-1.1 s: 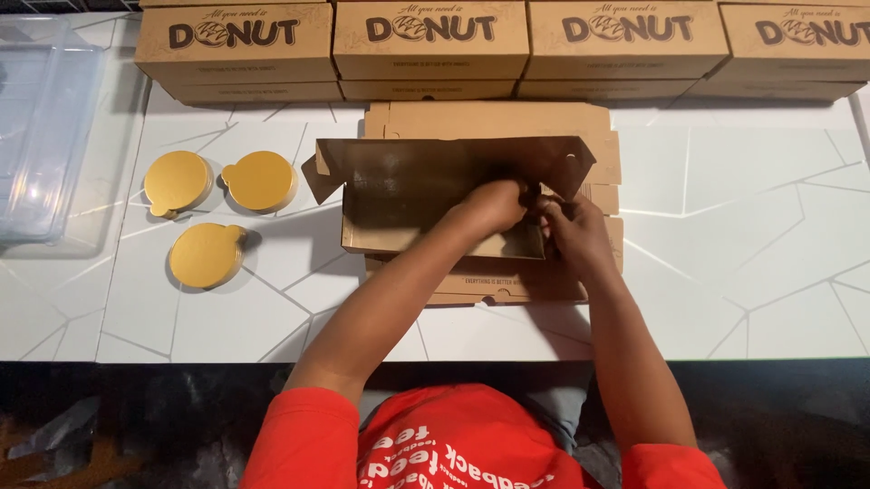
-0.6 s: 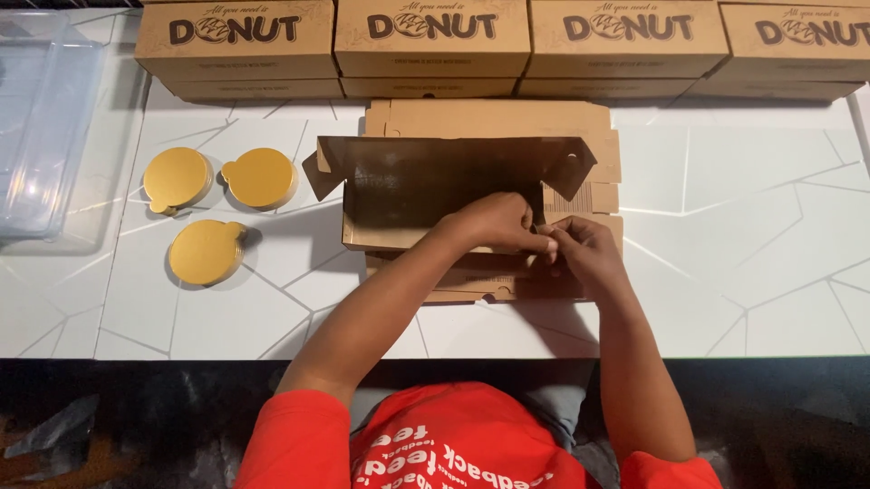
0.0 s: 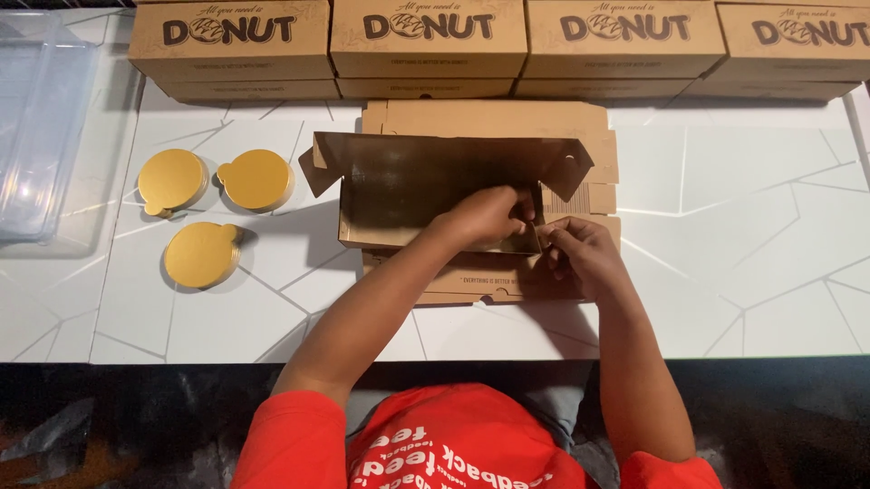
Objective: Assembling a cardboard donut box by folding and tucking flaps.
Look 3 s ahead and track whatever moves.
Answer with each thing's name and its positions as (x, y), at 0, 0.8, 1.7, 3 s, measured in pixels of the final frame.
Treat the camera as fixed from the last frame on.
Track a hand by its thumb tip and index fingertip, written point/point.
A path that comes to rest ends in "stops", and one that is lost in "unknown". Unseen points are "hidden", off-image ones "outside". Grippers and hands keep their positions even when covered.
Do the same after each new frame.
left hand: (533, 232)/(518, 218) (536, 212)/(531, 201) (531, 207)/(524, 198) (532, 222)/(528, 215)
right hand: (545, 229)/(541, 237) (543, 201)/(541, 211) (543, 201)/(542, 207) (559, 230)/(550, 238)

